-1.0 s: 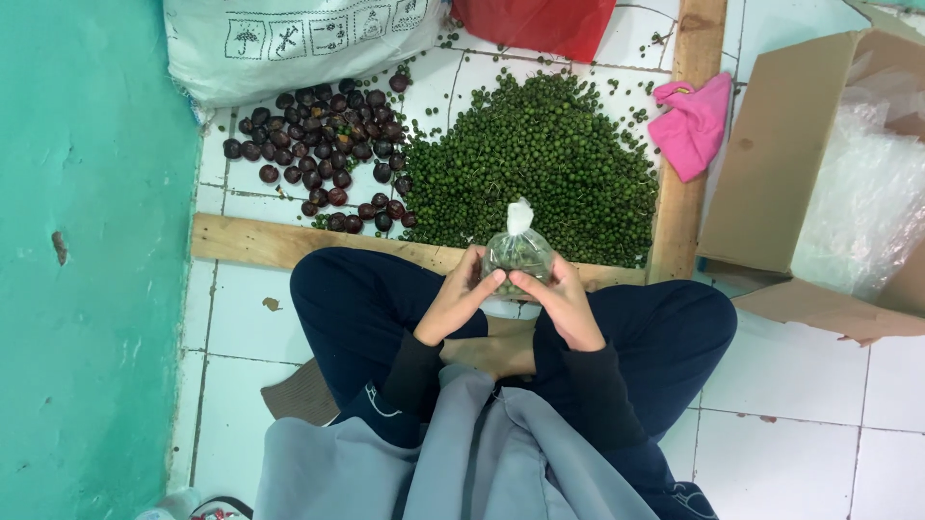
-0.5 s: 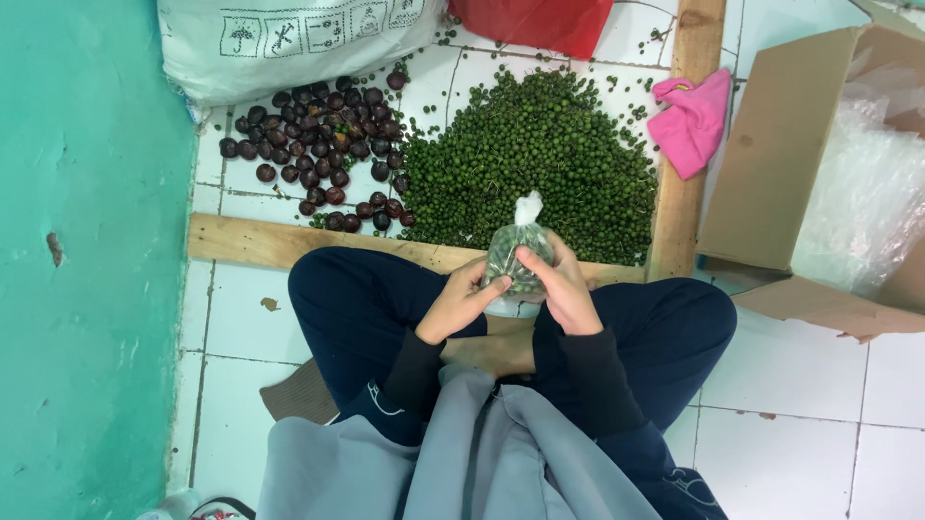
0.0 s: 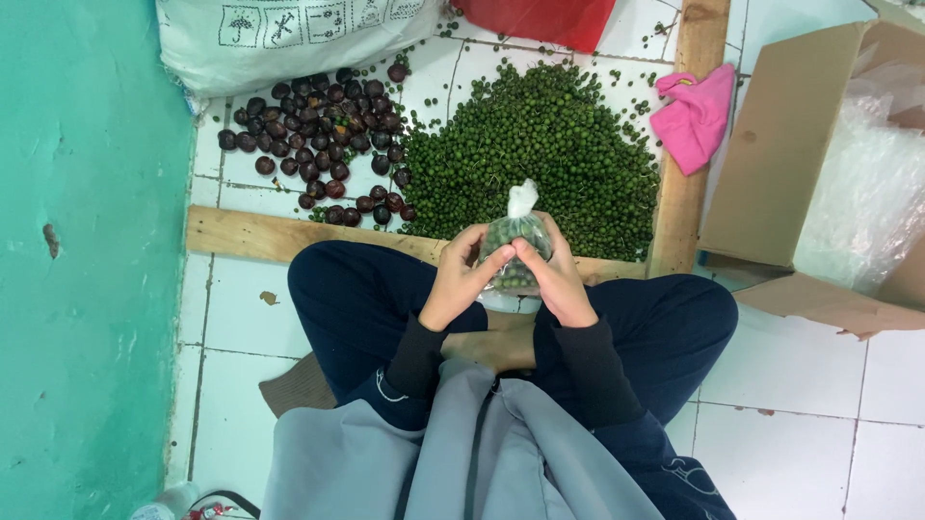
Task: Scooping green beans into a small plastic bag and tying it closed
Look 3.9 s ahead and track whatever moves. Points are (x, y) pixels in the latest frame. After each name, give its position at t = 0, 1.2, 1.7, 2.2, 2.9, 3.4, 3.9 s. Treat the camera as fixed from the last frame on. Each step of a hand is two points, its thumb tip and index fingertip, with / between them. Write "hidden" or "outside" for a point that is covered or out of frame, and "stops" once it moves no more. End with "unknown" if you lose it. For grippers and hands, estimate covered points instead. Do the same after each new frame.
small tied plastic bag of green beans: (517, 244) (509, 217) (501, 210) (493, 208) (494, 211) (475, 220) (500, 223)
left hand: (510, 249)/(506, 235) (483, 220)/(490, 240) (488, 235)/(490, 231) (481, 233)/(478, 226) (493, 223)/(478, 242) (467, 218)/(478, 200) (488, 236)/(479, 224)
right hand: (517, 240)/(518, 221) (511, 224)/(497, 241) (508, 242)/(512, 224) (500, 244)/(509, 210) (499, 216)/(497, 204) (489, 259)/(482, 244) (515, 212)/(514, 217)

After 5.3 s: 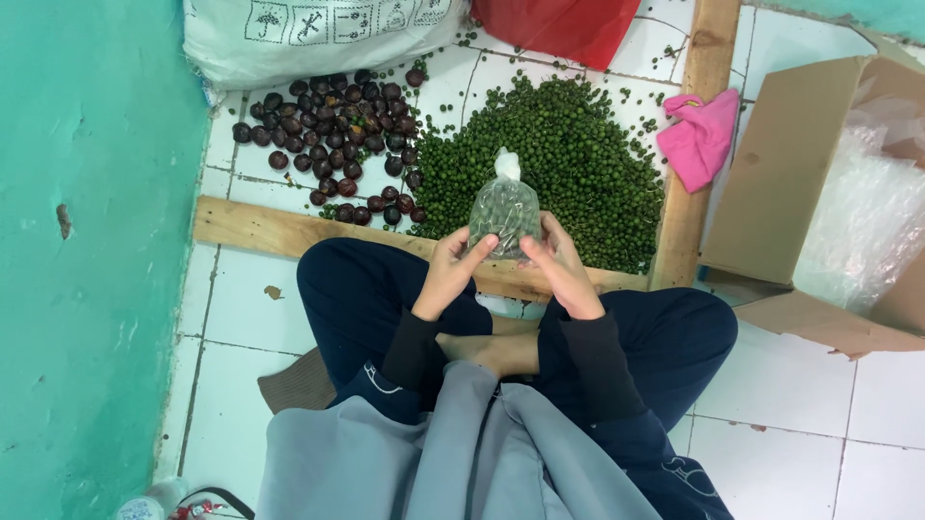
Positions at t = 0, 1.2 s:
small tied plastic bag of green beans: (506, 212) (505, 254)
left hand: (496, 239)/(490, 252) (504, 243)/(507, 232)
right hand: (522, 233)/(513, 220) (513, 255)/(509, 235)

